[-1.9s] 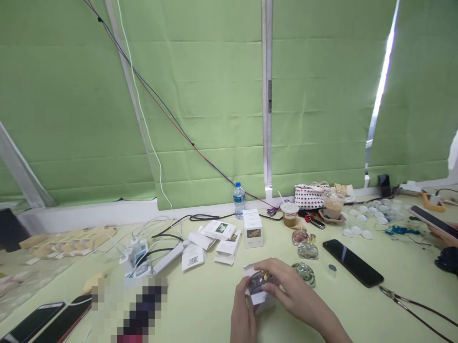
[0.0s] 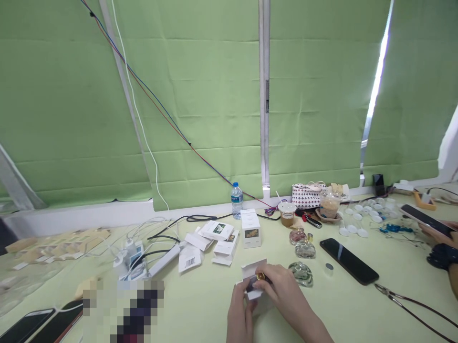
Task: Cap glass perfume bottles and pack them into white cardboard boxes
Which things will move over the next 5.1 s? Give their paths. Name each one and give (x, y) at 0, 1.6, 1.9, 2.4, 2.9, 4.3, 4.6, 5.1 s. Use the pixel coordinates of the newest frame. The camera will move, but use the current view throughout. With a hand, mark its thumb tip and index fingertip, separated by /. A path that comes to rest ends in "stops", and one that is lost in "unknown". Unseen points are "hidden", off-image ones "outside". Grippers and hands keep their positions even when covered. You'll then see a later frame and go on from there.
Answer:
purple glass perfume bottle: (256, 281) (271, 307) (268, 303) hidden hidden hidden hidden hidden
white box with pink flower picture: (254, 286) (272, 314) (268, 309) (269, 308) (269, 304) stops
left hand: (252, 300)/(253, 281) (259, 318)/(256, 303) (254, 318)/(246, 304) (253, 324)/(248, 305) (254, 322)/(262, 308) (258, 309)/(259, 299) (261, 305)/(259, 298) (260, 306)/(256, 298)
right hand: (260, 279)/(257, 283) (298, 312)/(295, 292) (288, 308)/(287, 293) (283, 294)/(287, 293) (283, 293)/(282, 286) (276, 296)/(268, 302) (277, 295)/(267, 301) (283, 294)/(267, 302)

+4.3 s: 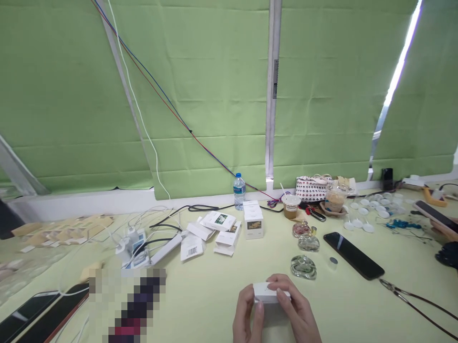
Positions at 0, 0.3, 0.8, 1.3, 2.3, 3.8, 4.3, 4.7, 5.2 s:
white box with pink flower picture: (270, 295) (270, 296) (270, 297) (269, 297) (267, 299) (274, 297) (276, 297) (267, 267) (254, 237)
left hand: (261, 301)/(262, 291) (264, 298)/(262, 289) (263, 299)/(258, 289) (263, 300)/(258, 290) (261, 301)/(260, 307) unknown
right hand: (279, 289)/(271, 294) (281, 288)/(270, 293) (287, 288)/(270, 295) (283, 287)/(269, 294) (265, 298)/(265, 287) (277, 313)/(268, 283) (292, 305)/(277, 289) (273, 274)/(271, 255) (260, 243)/(260, 231)

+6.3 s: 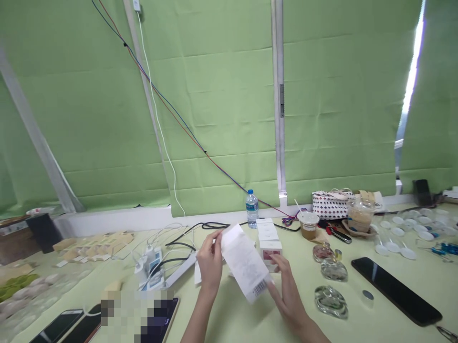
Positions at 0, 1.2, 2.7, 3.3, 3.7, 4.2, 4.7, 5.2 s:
white box with green flower picture: (245, 263) (270, 291) (254, 281) (248, 279) (244, 276) stops
left hand: (219, 237)/(222, 234) (251, 282)/(249, 262) (247, 289)/(255, 279) (248, 294)/(261, 289) (250, 295)/(261, 297) (256, 299)/(262, 303) (260, 303)/(267, 297) (260, 303)/(267, 304)
right hand: (270, 280)/(271, 257) (276, 282)/(259, 289) (267, 273)/(262, 264) (276, 273)/(263, 272) (272, 275)/(266, 266) (267, 274)/(260, 269) stops

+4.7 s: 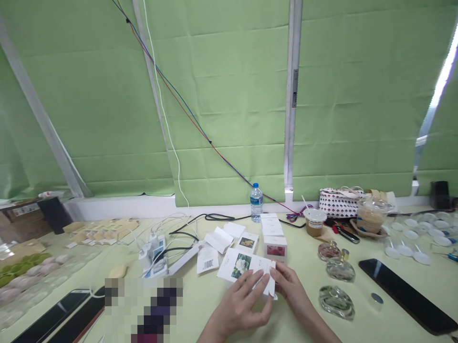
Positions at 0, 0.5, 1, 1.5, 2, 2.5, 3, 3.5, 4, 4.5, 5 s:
white box with green flower picture: (247, 270) (247, 270) (248, 272) (249, 275) (247, 272) (259, 260) (255, 277) (254, 276) (265, 281) stops
left hand: (263, 296)/(270, 292) (262, 297)/(270, 298) (264, 298)/(274, 301) (265, 303)/(273, 304) (267, 303)/(272, 302) (256, 288)/(256, 273) (255, 284)/(235, 254) (259, 287)/(238, 257) (267, 296)/(256, 264) (261, 290)/(249, 258) (259, 285)/(255, 259)
right hand: (270, 268)/(262, 265) (270, 270)/(262, 264) (270, 272)/(264, 269) (274, 267)/(271, 277) (272, 267)/(265, 266) (277, 262)/(272, 255) (274, 263)/(260, 270) unknown

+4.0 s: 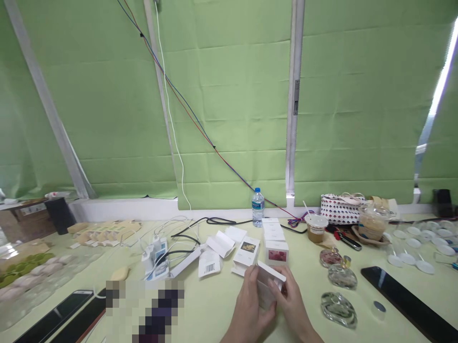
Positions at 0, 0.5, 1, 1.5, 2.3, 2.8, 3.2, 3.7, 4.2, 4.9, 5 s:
white box with green flower picture: (268, 285) (269, 285) (269, 285) (270, 288) (271, 290) (272, 292) (275, 296) (278, 293) (284, 284) stops
left hand: (269, 301)/(258, 269) (263, 295)/(251, 262) (261, 290)/(257, 264) (263, 294)/(262, 268) (267, 291)/(262, 269) (271, 315)/(262, 269) unknown
right hand: (271, 280)/(269, 271) (286, 271)/(281, 268) (286, 274)/(277, 263) (284, 273)/(277, 271) (286, 276)/(279, 266) (285, 280)/(281, 264) (296, 274)/(288, 267) (296, 273)/(290, 263) (304, 274)/(303, 262) (300, 280)/(300, 267) (300, 281)/(299, 267)

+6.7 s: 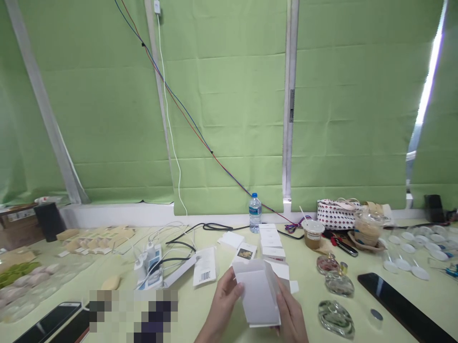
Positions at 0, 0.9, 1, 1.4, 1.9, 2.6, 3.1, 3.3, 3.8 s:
white box with green flower picture: (283, 282) (283, 282) (283, 282) (280, 291) (276, 299) (276, 299) (275, 296) (268, 290) (280, 306)
plain white cardboard insert: (258, 293) (250, 293) (250, 294) (264, 289) (283, 267) (275, 283) (276, 301) hidden hidden
left hand: (243, 281)/(247, 266) (238, 286)/(246, 272) (239, 289)/(248, 274) (236, 284)/(233, 256) (272, 302)/(256, 265) (265, 309)/(270, 283) (260, 304)/(265, 281) (258, 307)/(265, 291) (272, 336)/(282, 327)
right hand: (280, 290)/(269, 273) (271, 309)/(264, 281) (271, 310)/(264, 283) (285, 290)/(276, 283) (297, 259)/(298, 268) (291, 297)/(283, 281) (295, 308)/(283, 298) (294, 307)/(283, 295) (292, 301)/(291, 298)

